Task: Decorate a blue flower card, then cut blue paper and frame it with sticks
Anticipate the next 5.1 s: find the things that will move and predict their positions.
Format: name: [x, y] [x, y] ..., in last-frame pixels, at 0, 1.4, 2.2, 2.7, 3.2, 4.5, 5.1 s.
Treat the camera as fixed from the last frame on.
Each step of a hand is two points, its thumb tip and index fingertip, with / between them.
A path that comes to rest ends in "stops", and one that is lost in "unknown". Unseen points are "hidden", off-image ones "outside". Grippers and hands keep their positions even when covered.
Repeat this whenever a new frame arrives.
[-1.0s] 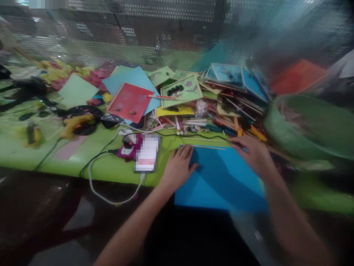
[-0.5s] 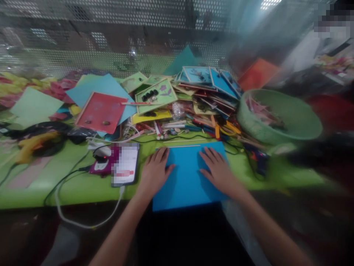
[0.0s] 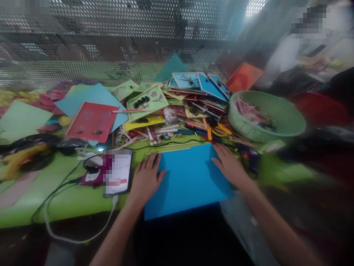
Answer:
right hand: [213, 158]/[212, 144] [191, 164]/[187, 149] [195, 157]/[190, 151] [218, 141]/[216, 138] [216, 143]/[215, 139] [204, 150]/[201, 147] [197, 140]/[194, 139]

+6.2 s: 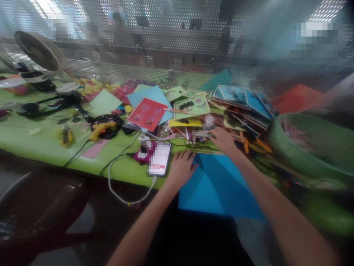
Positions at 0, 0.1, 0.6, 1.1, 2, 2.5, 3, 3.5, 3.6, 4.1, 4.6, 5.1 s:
thin wooden stick: [206, 148] [206, 148] [206, 148] [206, 148] [206, 148] [208, 146] [245, 180] [235, 182] stops
left hand: [196, 163]/[196, 153] [196, 163]/[196, 154] [196, 164]/[196, 154] [197, 164]/[196, 154] [199, 171]/[199, 161] [199, 173]/[198, 162] [215, 175]/[216, 164] [225, 175]/[227, 164] stops
right hand: [210, 136]/[208, 134] [206, 135]/[203, 134] [189, 137]/[190, 133] [189, 133]/[190, 130] [218, 149]/[219, 152] [225, 147]/[221, 149] [248, 182]/[244, 176] [239, 185]/[236, 180] [238, 184]/[236, 179] [235, 184]/[234, 180] [238, 183]/[236, 179] [232, 153]/[227, 153]

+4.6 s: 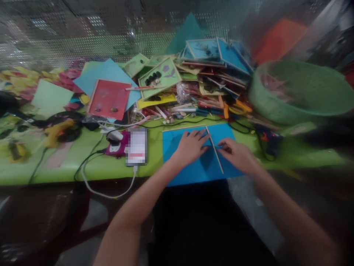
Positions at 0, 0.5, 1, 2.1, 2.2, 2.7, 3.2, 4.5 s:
white marker pen: hidden hidden [185, 110] [224, 128] [226, 129] [233, 132] [262, 121] [224, 123]
left hand: [207, 146]/[210, 135] [208, 147]/[209, 136] [208, 145]/[209, 135] [211, 134]/[212, 129] [214, 137]/[213, 136] [216, 141]/[211, 146] [206, 144]/[201, 154] [208, 144]/[211, 141]
right hand: [220, 150]/[218, 147] [210, 122]/[206, 123] [193, 111]/[190, 109] [225, 127]/[227, 125] [226, 131]/[228, 124] [235, 127]/[229, 129] [269, 108]/[258, 119] [219, 120]/[221, 123]

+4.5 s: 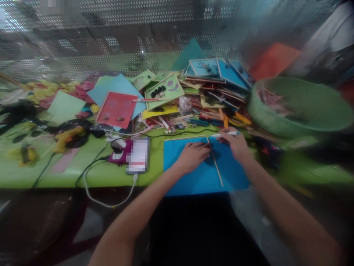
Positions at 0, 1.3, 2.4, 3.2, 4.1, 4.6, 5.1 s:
white marker pen: [225, 134] [221, 136] [227, 150] [239, 180] [251, 189] [247, 160] [234, 159]
left hand: [208, 155]/[212, 152] [208, 154]/[211, 152] [206, 154]/[211, 152] [206, 154]/[211, 151] [207, 154]/[212, 150] [213, 156]/[218, 155] [217, 162]/[214, 166]
right hand: [219, 132]/[221, 134] [217, 135]/[218, 137] [223, 149]/[224, 152] [232, 178]/[234, 182] [240, 185]/[242, 191] [242, 157]/[243, 158] [228, 159]/[231, 161]

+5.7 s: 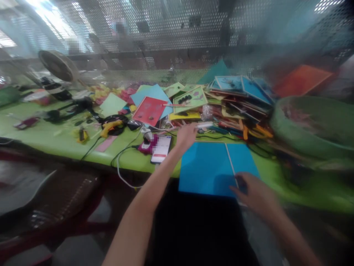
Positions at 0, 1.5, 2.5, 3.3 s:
left hand: [196, 128]/[199, 127] [207, 148]/[201, 144] [200, 138]/[199, 139] [201, 143]/[199, 144]
right hand: [231, 184]/[235, 179] [228, 148]/[228, 144] [261, 124]/[260, 121] [239, 135]/[238, 131]

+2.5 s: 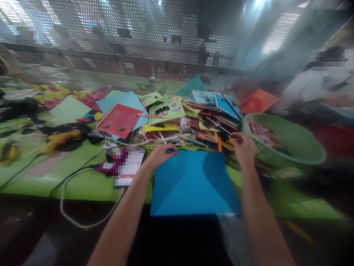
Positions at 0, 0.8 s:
blue paper sheet: [195, 182] [192, 191]
right hand: [233, 138]/[232, 135] [215, 148]/[214, 144]

